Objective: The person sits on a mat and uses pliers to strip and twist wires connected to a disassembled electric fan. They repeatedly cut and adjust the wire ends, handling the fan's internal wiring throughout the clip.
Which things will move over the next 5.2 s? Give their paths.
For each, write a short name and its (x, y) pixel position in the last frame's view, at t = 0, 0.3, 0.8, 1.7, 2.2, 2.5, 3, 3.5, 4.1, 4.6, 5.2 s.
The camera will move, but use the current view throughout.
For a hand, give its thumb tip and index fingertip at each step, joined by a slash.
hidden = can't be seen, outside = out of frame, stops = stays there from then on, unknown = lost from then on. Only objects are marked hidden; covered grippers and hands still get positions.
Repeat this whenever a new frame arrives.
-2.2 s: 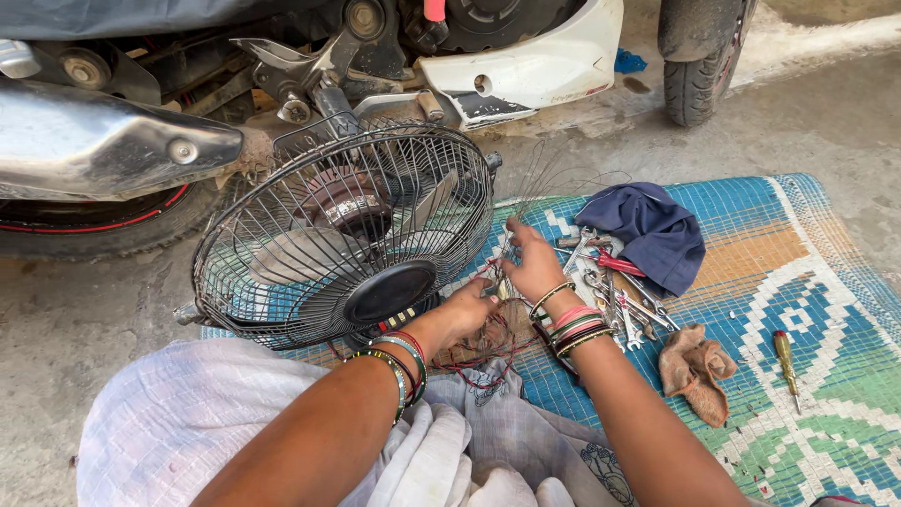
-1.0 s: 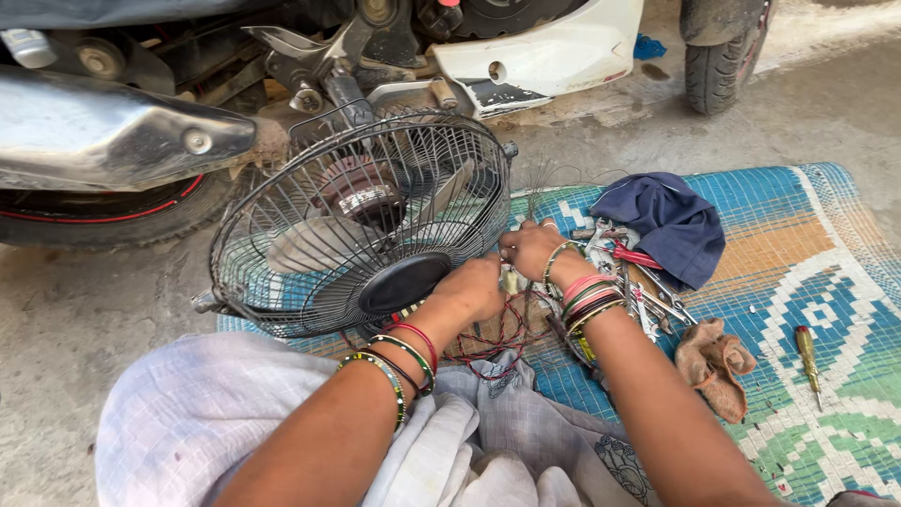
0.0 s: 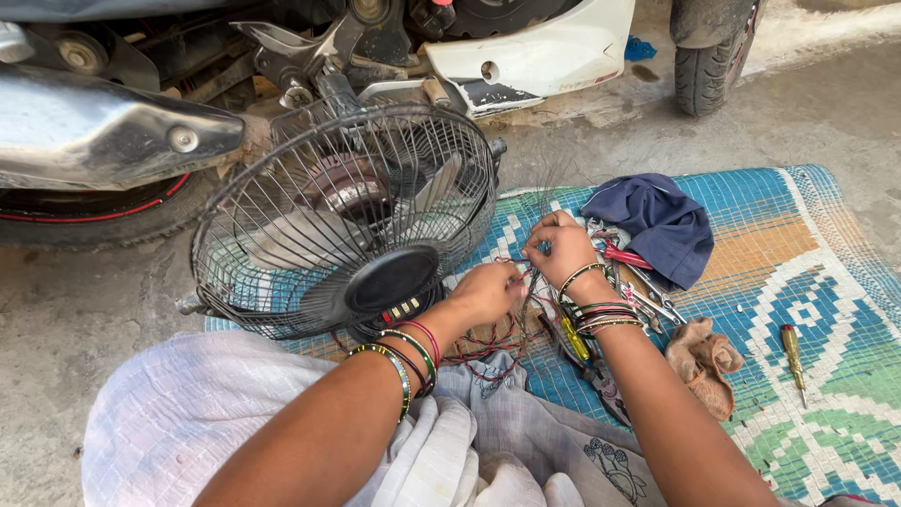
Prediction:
bundle of thin metal wire: (543, 223) (555, 234) (570, 240) (538, 244) (536, 269) (536, 269) (521, 267) (590, 237) (609, 215) (574, 210) (612, 209)
left hand: (524, 292)/(518, 283) (527, 266)/(532, 279) (535, 248)/(548, 258) (522, 292)/(531, 298) (507, 346)/(520, 322) (524, 320)/(511, 289) (473, 316)/(465, 335) (458, 325)/(463, 316) (520, 251)/(514, 238) (554, 273)/(554, 217) (535, 265)/(547, 229)
right hand: (529, 254)/(530, 247) (544, 261)/(546, 257) (577, 258)/(584, 247) (527, 241)/(524, 239) (545, 274)/(536, 242) (534, 238)/(526, 224) (517, 274)/(550, 271) (599, 227)/(597, 234) (626, 201)/(626, 197) (583, 202)/(577, 194) (698, 173)/(679, 176)

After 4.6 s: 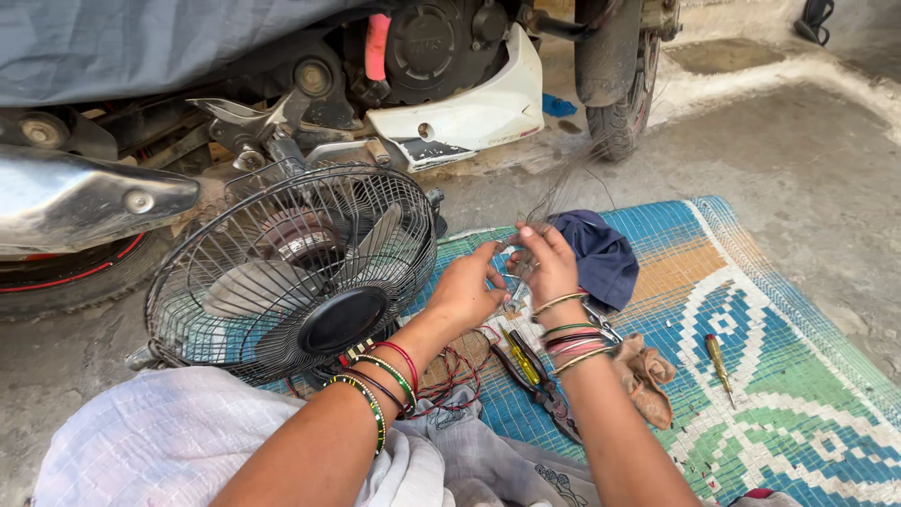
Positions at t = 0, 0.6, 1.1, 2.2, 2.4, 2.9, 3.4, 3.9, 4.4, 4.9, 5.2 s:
dark red-handled pliers: (541, 389) (541, 389) (541, 389) (541, 389) (541, 389) (541, 389) (541, 389) (541, 389) (520, 351) (505, 352) (549, 376)
bundle of thin metal wire: (518, 239) (551, 236) (498, 241) (516, 227) (525, 231) (524, 259) (509, 246) (524, 252) stops
left hand: (505, 298)/(501, 247) (488, 293)/(496, 258) (490, 259)/(498, 245) (516, 247)/(508, 225) (506, 197)/(474, 167) (521, 316)/(525, 263) (532, 311)/(536, 315) (506, 295)/(509, 299) (497, 299)/(497, 301) stops
right hand: (526, 232)/(521, 226) (619, 202)/(605, 205) (669, 198)/(652, 191) (615, 285)/(603, 280) (600, 287)/(597, 288) (541, 290)/(534, 273) (533, 244)/(515, 243) (544, 372)/(555, 368) (526, 376)/(553, 337) (512, 377)/(524, 347) (534, 360)/(554, 338)

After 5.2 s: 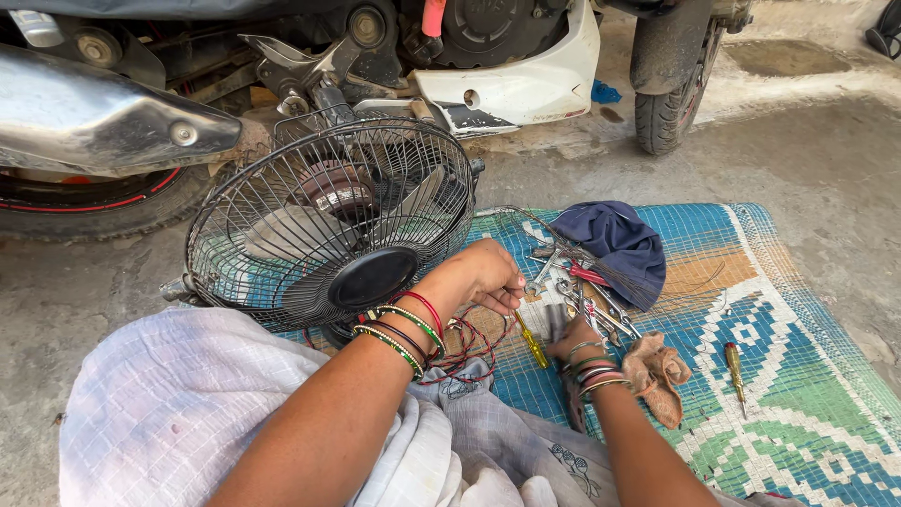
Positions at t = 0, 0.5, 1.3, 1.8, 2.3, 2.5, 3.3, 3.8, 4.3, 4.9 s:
dark red-handled pliers: (569, 369) (576, 237) (519, 281) (531, 273) (545, 262) (531, 243) (574, 244) (564, 245) (570, 255) (609, 285)
bundle of thin metal wire: (560, 242) (549, 234) (542, 238) (537, 240) (540, 227) (539, 223) (558, 220) (587, 242) (585, 247) (557, 247)
left hand: (523, 282)/(522, 284) (522, 251)/(533, 263) (517, 230)/(525, 231) (515, 232)/(512, 239) (519, 251)/(519, 257) (525, 251)/(530, 264) (521, 266)/(523, 271) (553, 248)/(542, 247) (531, 253)/(561, 242) (515, 296)/(532, 288)
right hand: (547, 352)/(569, 333) (567, 244)/(581, 209) (530, 269)/(524, 254) (548, 298)/(543, 274) (573, 300)/(563, 287) (563, 314)/(558, 294) (546, 337)/(548, 324) (554, 336)/(533, 307) (558, 340)/(540, 307) (600, 339)/(598, 325)

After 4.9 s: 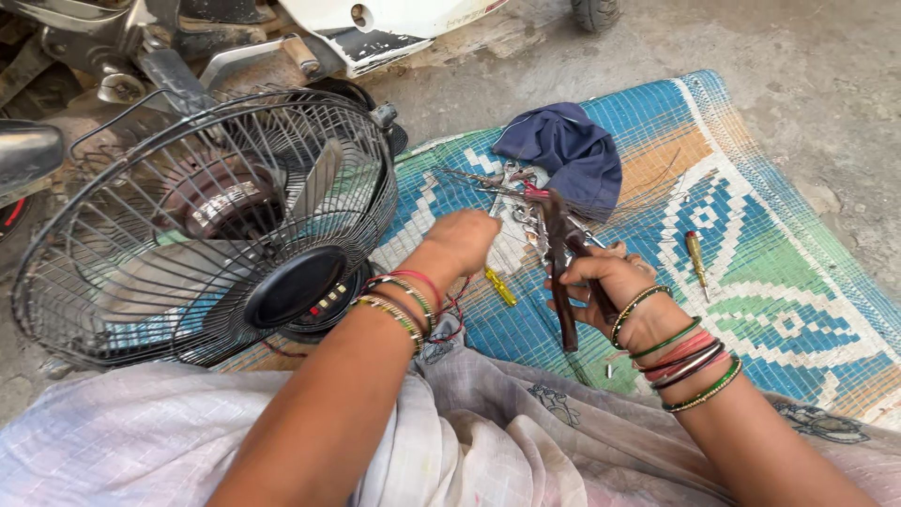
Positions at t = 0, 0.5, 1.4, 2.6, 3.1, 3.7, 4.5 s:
dark red-handled pliers: (563, 256) (574, 278) (601, 244) (559, 248) (557, 244) (549, 248) (541, 253)
bundle of thin metal wire: (507, 186) (507, 186) (506, 185) (533, 198) (531, 207) (531, 212) (522, 221)
left hand: (473, 247)/(489, 234) (522, 245)/(537, 231) (521, 184)/(506, 190) (525, 211)/(518, 206) (528, 219)/(515, 214) (529, 216)/(516, 210) (513, 223)/(518, 217)
right hand: (566, 279)/(562, 263) (573, 292)/(567, 275) (587, 266)/(595, 256) (551, 288)/(551, 273) (543, 301)/(550, 283) (537, 308)/(545, 288) (525, 312)/(529, 283)

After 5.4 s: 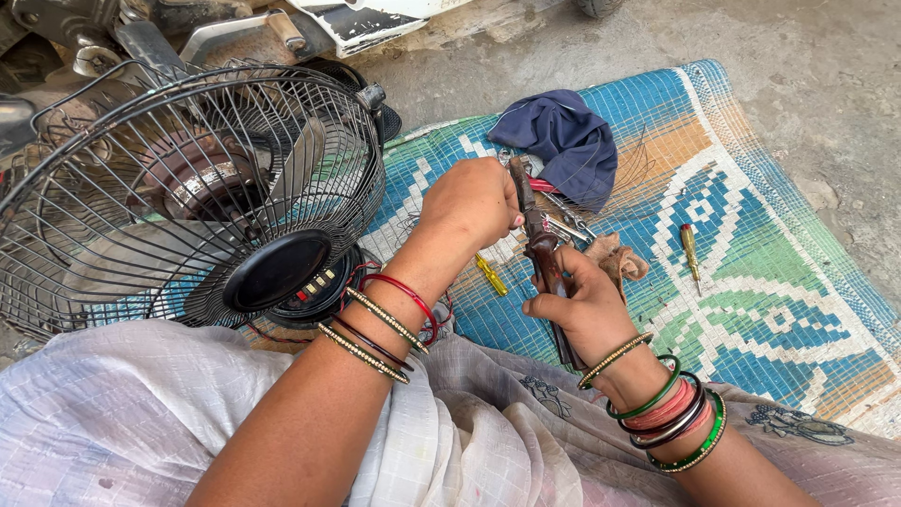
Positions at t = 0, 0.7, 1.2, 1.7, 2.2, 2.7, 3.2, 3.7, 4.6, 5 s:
dark red-handled pliers: (542, 246) (540, 249) (538, 250) (537, 255) (538, 255) (531, 266) (538, 265) (544, 266) (527, 261) (533, 265)
bundle of thin metal wire: (521, 217) (521, 219) (516, 221) (513, 223) (514, 225) (511, 231) (513, 234) (514, 230) (500, 226) (502, 229)
left hand: (517, 222)/(511, 221) (519, 222)/(512, 228) (513, 222)/(505, 230) (508, 231)/(495, 235) (495, 243)/(496, 222) (489, 245)/(492, 241) (500, 242)/(499, 248) (504, 238)/(501, 240) (494, 232)/(486, 234) (497, 238)/(484, 238)
right hand: (525, 308)/(530, 277) (534, 304)/(528, 276) (530, 306)/(526, 273) (529, 308)/(535, 290) (527, 308)/(532, 284) (524, 317)/(526, 292) (530, 321)/(530, 295) (538, 312)/(526, 281) (545, 311)/(524, 282) (537, 341)/(533, 298)

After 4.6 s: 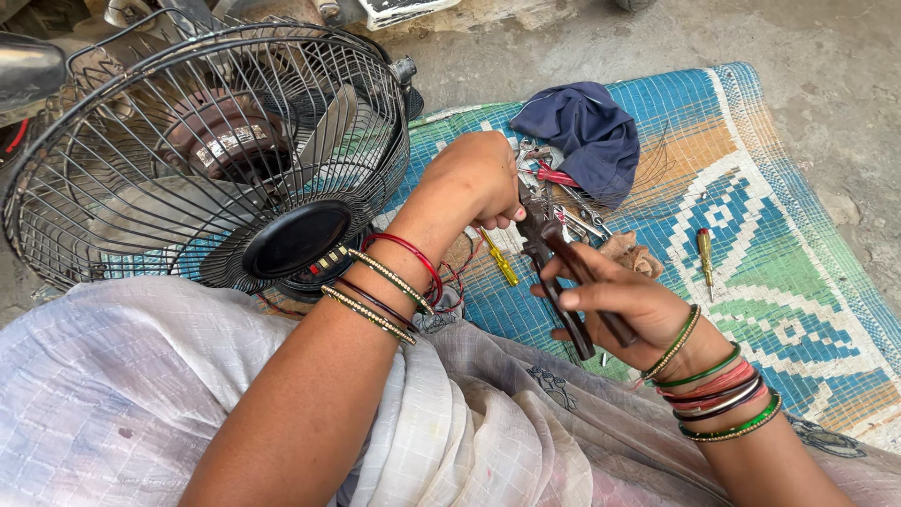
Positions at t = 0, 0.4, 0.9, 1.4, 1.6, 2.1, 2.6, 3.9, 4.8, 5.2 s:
dark red-handled pliers: (550, 246) (556, 251) (556, 256) (559, 258) (560, 261) (560, 260) (567, 259) (576, 228) stops
bundle of thin metal wire: (525, 210) (527, 212) (526, 217) (527, 219) (529, 220) (533, 217) (549, 211) (545, 197) stops
left hand: (518, 215)/(509, 217) (521, 222)/(508, 220) (511, 229)/(499, 219) (512, 229)/(502, 215) (506, 230)/(501, 215) (508, 225)/(508, 191) (527, 188)/(530, 182) (534, 195)/(538, 192) (535, 191)/(538, 196) (541, 191)/(540, 192)
right hand: (566, 297)/(544, 268) (554, 327)/(552, 284) (551, 321)/(560, 296) (562, 306)/(556, 292) (574, 294)/(551, 273) (554, 303)/(554, 290) (557, 296)/(565, 295) (568, 285)/(564, 256) (561, 282)/(563, 256) (560, 292)/(590, 281)

